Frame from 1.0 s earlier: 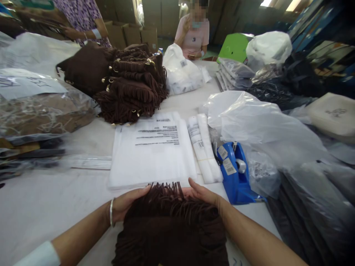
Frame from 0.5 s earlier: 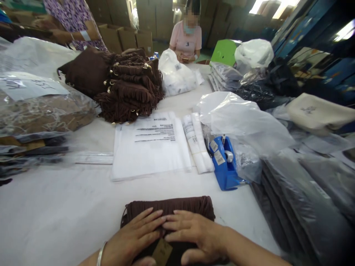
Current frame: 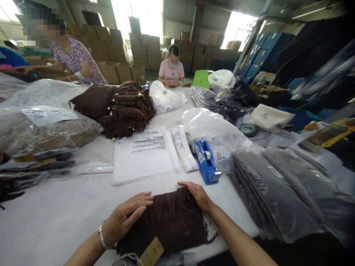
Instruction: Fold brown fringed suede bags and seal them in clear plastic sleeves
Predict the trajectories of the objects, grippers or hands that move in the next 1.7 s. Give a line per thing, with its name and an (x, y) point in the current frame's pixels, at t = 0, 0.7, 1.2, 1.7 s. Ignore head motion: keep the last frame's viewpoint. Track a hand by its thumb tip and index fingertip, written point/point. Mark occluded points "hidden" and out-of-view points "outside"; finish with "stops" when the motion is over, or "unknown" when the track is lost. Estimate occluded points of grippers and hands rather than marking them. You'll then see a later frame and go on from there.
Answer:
brown fringed suede bag: (165, 224) (151, 207) (151, 205) (151, 201)
clear plastic sleeve: (143, 155) (143, 156) (149, 160) (147, 156)
left hand: (144, 209)/(154, 204) (146, 180)/(150, 174) (147, 176)/(145, 176) (150, 170)/(146, 171)
right hand: (189, 184)/(181, 183) (179, 215)/(170, 208) (194, 165)/(197, 146) unknown

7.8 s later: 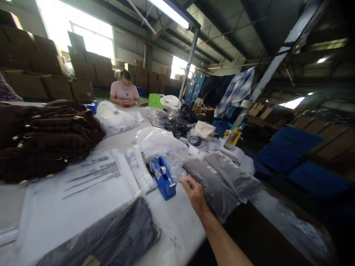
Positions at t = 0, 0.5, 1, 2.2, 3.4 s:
brown fringed suede bag: hidden (101, 265) outside (88, 264) outside
right hand: (183, 183)/(181, 184) outside outside/(110, 255) outside (153, 265)/(148, 265)

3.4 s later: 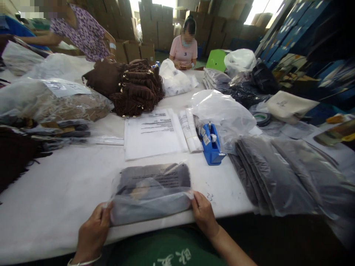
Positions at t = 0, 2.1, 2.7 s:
brown fringed suede bag: (154, 187) hidden (146, 185)
piece of clear tape: hidden (221, 153) (179, 180)
right hand: (193, 197)/(189, 195) (226, 153)/(229, 145) (183, 184)/(180, 164)

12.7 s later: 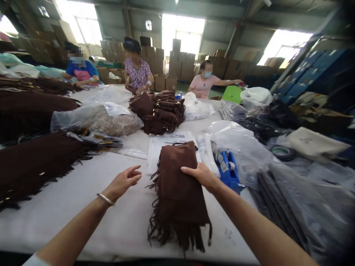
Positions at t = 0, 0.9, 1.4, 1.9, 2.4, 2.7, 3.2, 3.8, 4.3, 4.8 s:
brown fringed suede bag: (179, 191) (175, 198) (173, 194) (171, 192) (174, 194) (176, 200) (175, 202) (174, 198) (176, 200) (175, 194)
left hand: (144, 175)/(141, 166) (130, 208)/(136, 206) (138, 197)/(138, 202) (154, 162)/(150, 162) (87, 225)/(83, 225) outside (147, 217)/(143, 230) (146, 189)/(148, 183) (107, 191)/(106, 194) (97, 251)/(96, 246)
right hand: (183, 169)/(181, 167) (165, 220)/(156, 212) (151, 221)/(146, 204) (157, 215)/(148, 203) (159, 213)/(149, 205) (159, 214)/(149, 206) (161, 216)/(148, 208) (158, 228)/(150, 214) (160, 225)/(150, 213) (131, 199)/(130, 199)

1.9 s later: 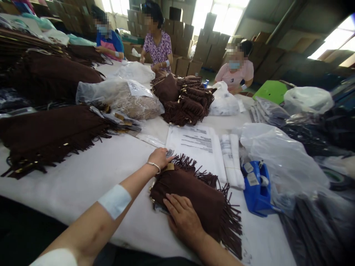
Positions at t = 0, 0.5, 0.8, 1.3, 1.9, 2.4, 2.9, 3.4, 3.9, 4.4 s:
brown fringed suede bag: (194, 198) (196, 200) (200, 209) (198, 211) (199, 208) (198, 207) (197, 200) (197, 211) (197, 205) (195, 202)
left hand: (173, 156)/(168, 153) (102, 213)/(99, 210) outside (162, 216)/(155, 227) (164, 185)/(166, 178) (123, 177)/(121, 178) (110, 242)/(109, 234) (161, 221)/(162, 221) (170, 227)/(170, 230) (160, 222)/(177, 214)
right hand: (172, 215)/(164, 200) (173, 213)/(164, 202) (174, 215)/(164, 204) (176, 218)/(164, 207) (172, 230)/(165, 213) (174, 228)/(165, 212) (146, 191)/(145, 190) (166, 229)/(165, 217) (174, 212)/(176, 226) (188, 218)/(178, 213)

